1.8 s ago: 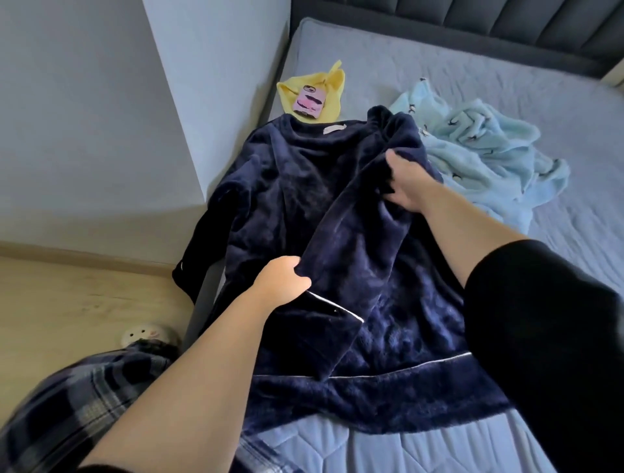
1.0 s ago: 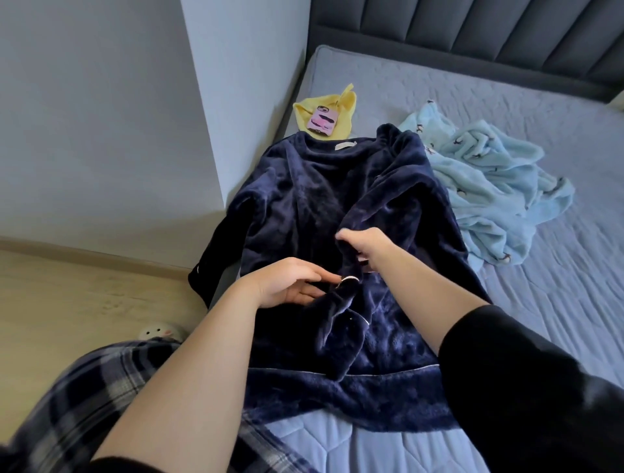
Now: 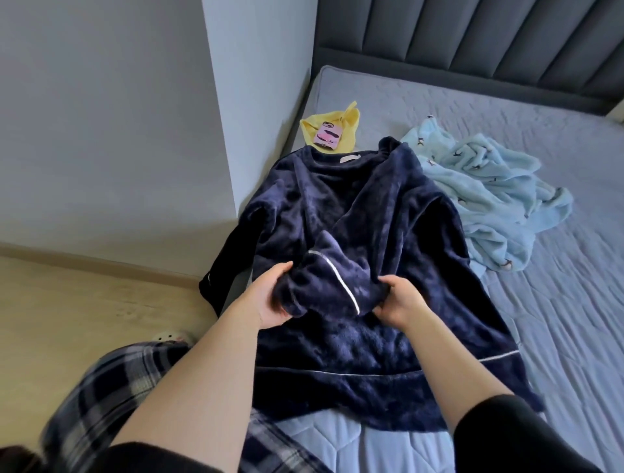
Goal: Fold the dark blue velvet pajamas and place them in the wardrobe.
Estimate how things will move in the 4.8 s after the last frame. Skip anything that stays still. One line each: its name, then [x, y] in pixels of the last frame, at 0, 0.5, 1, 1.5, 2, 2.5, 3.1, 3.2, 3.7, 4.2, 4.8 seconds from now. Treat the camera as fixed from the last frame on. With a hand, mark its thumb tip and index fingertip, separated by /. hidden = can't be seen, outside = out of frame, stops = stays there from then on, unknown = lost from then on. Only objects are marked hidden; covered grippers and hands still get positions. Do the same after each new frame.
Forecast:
dark blue velvet pajama top: [359, 278] [357, 278] [358, 276] [356, 277] [363, 275] [359, 274] [356, 266] [356, 267] [357, 270] [355, 268] [359, 279]
left hand: [299, 265]/[310, 274] [327, 291]/[319, 304] [299, 291]/[302, 283] [296, 286]/[299, 282] [312, 309]/[306, 306] [307, 333]/[293, 336] [241, 270]/[248, 266] [242, 268]/[249, 268] [210, 244]/[227, 248] [210, 200]/[201, 192] [261, 266]/[272, 268]
right hand: [375, 278]/[364, 275] [360, 284]/[350, 292] [361, 310]/[361, 301] [414, 206]/[417, 210] [349, 291]/[342, 290] [339, 293]/[351, 267] [313, 249]/[329, 234] [310, 253]/[326, 237] [309, 257]/[324, 241] [308, 249]/[322, 237] [382, 235]/[380, 246]

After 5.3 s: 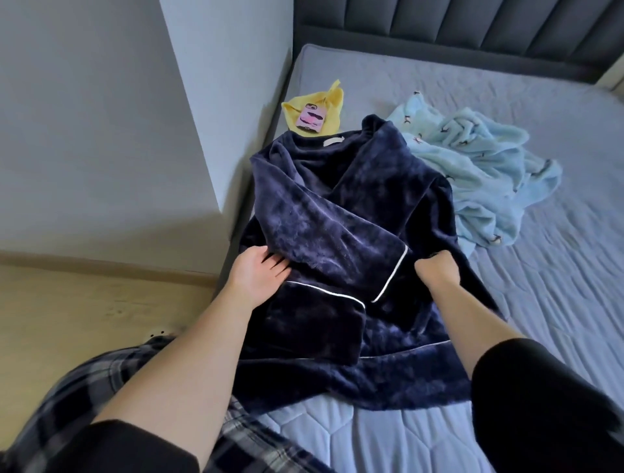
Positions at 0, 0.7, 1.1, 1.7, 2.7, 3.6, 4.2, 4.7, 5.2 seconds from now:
left hand: [270, 252]/[283, 246] [261, 240]/[294, 236] [210, 224]/[232, 224] [267, 237]/[266, 242] [320, 277]/[315, 249] [315, 309]/[312, 274] [272, 395]/[282, 378] [290, 324]/[290, 324] [293, 265]/[299, 248]
right hand: [422, 269]/[433, 262] [351, 228]/[361, 205] [369, 236]/[375, 235] [361, 236]/[373, 237] [398, 279]/[419, 266] [342, 297]/[343, 280] [349, 376]/[332, 371] [330, 336]/[315, 307] [357, 257]/[342, 251]

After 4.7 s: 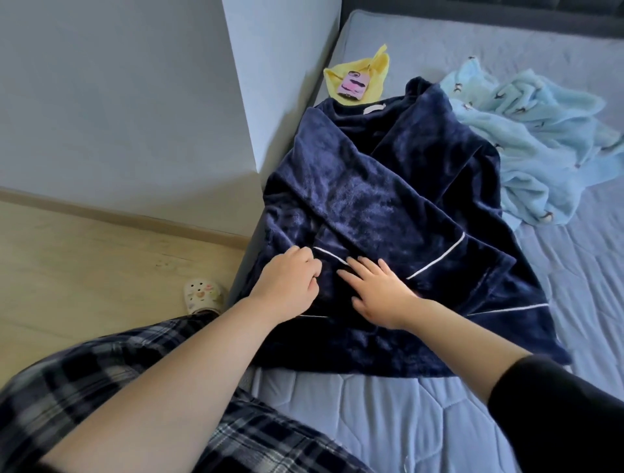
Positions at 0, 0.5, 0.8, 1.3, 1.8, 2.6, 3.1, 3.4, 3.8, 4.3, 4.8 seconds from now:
dark blue velvet pajama top: [385, 229] [380, 237] [380, 237] [381, 230] [380, 230] [379, 223] [381, 227] [384, 238] [381, 250] [379, 245] [379, 241]
left hand: [314, 274]/[315, 275] [321, 223]/[329, 207] [335, 175]/[334, 144] [334, 170]/[333, 148] [340, 168]/[331, 149] [339, 175]/[333, 155] [328, 116]/[297, 116] [302, 170]/[289, 151] [308, 195]/[299, 177] [292, 153]/[286, 160] [313, 158]/[311, 126]
right hand: [352, 293]/[340, 266] [386, 219]/[372, 212] [374, 184]/[361, 189] [372, 136]/[370, 121] [362, 116]/[366, 105] [369, 97]/[369, 95] [385, 159]/[367, 160] [412, 161]/[405, 160] [435, 214]/[433, 199] [448, 140]/[460, 148] [434, 144]/[445, 118]

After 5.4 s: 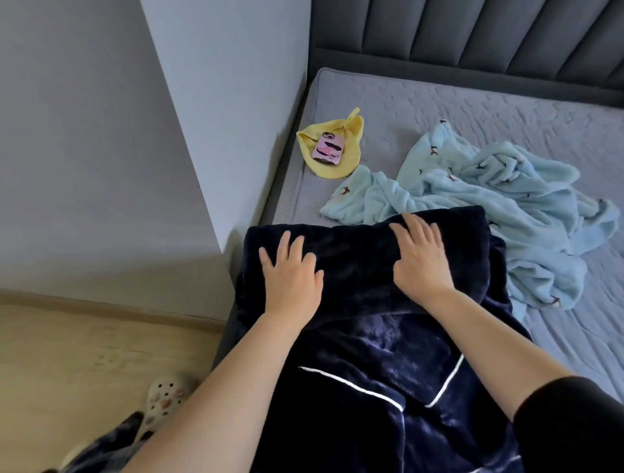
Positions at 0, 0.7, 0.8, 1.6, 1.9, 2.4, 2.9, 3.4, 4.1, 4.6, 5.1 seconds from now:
dark blue velvet pajama top: [375, 336] [374, 339] [375, 336] [391, 338] [390, 346] [375, 337] [383, 341] [399, 340] [389, 340] [300, 358] [312, 359]
left hand: [320, 270]/[312, 261] [280, 238]/[281, 237] [279, 228]/[281, 230] [281, 378]/[296, 361] [337, 372]/[319, 369] [322, 340]/[309, 300] [327, 343]/[316, 301] [300, 308]/[284, 277] [256, 324]/[246, 331] [126, 329]/[110, 326] [159, 317]/[155, 313]
right hand: [405, 259]/[397, 221] [426, 261]/[414, 244] [436, 242]/[430, 232] [479, 376]/[461, 346] [466, 393]/[451, 376] [438, 292]/[446, 268] [452, 275]/[476, 246] [360, 304]/[361, 275] [356, 301]/[360, 272] [298, 246]/[312, 229] [281, 301]/[294, 275]

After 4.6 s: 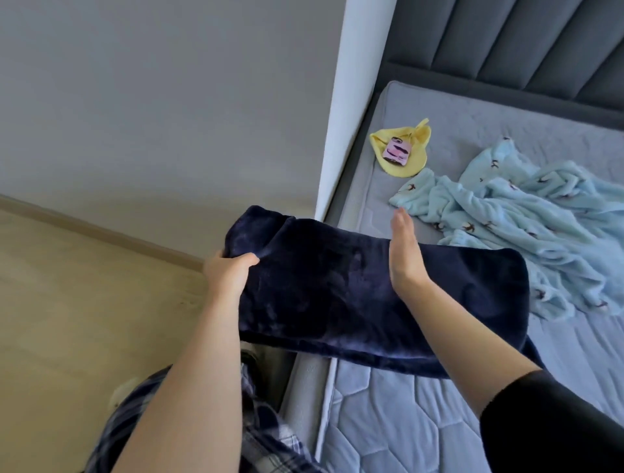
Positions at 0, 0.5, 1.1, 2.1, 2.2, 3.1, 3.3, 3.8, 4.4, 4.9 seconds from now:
dark blue velvet pajama top: [382, 297] [389, 302] [420, 289] [460, 296] [465, 296] [407, 296] [400, 306] [398, 307] [394, 306] [393, 306]
left hand: [257, 256]/[244, 253] [286, 249]/[276, 249] [391, 248]/[405, 245] [413, 282]/[381, 264] [415, 286]/[389, 275] [399, 270]/[385, 235] [411, 286]/[406, 254] [399, 286]/[394, 254] [389, 276]/[383, 244] [385, 275]/[381, 248]
right hand: [394, 212]/[398, 205] [365, 258]/[372, 243] [448, 246]/[427, 253] [497, 297]/[500, 302] [502, 305]/[503, 310] [465, 284]/[469, 293] [460, 313]/[468, 304] [453, 249]/[456, 257] [429, 266]/[427, 253] [414, 277]/[417, 258]

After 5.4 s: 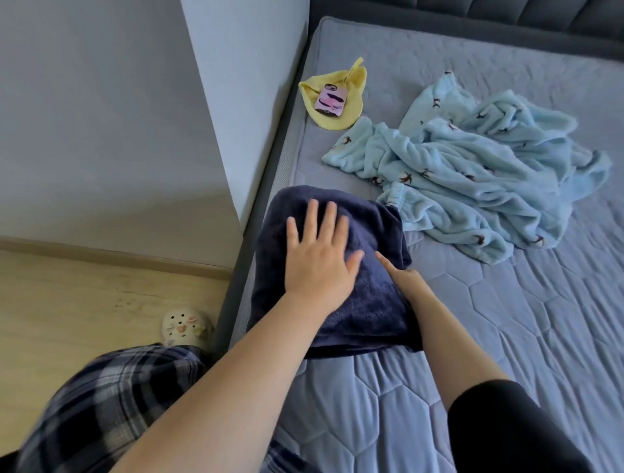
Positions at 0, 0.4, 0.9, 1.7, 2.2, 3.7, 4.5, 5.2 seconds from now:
dark blue velvet pajama top: [333, 273] [332, 277] [329, 276] [44, 206] outside hidden hidden hidden
left hand: [360, 250]/[342, 211] [366, 278]/[357, 234] [351, 269]/[344, 229] [10, 197]/outside outside unknown
right hand: [373, 253]/[382, 277] [375, 259]/[361, 273] [376, 255]/[365, 264] [37, 164]/[66, 164] outside unknown

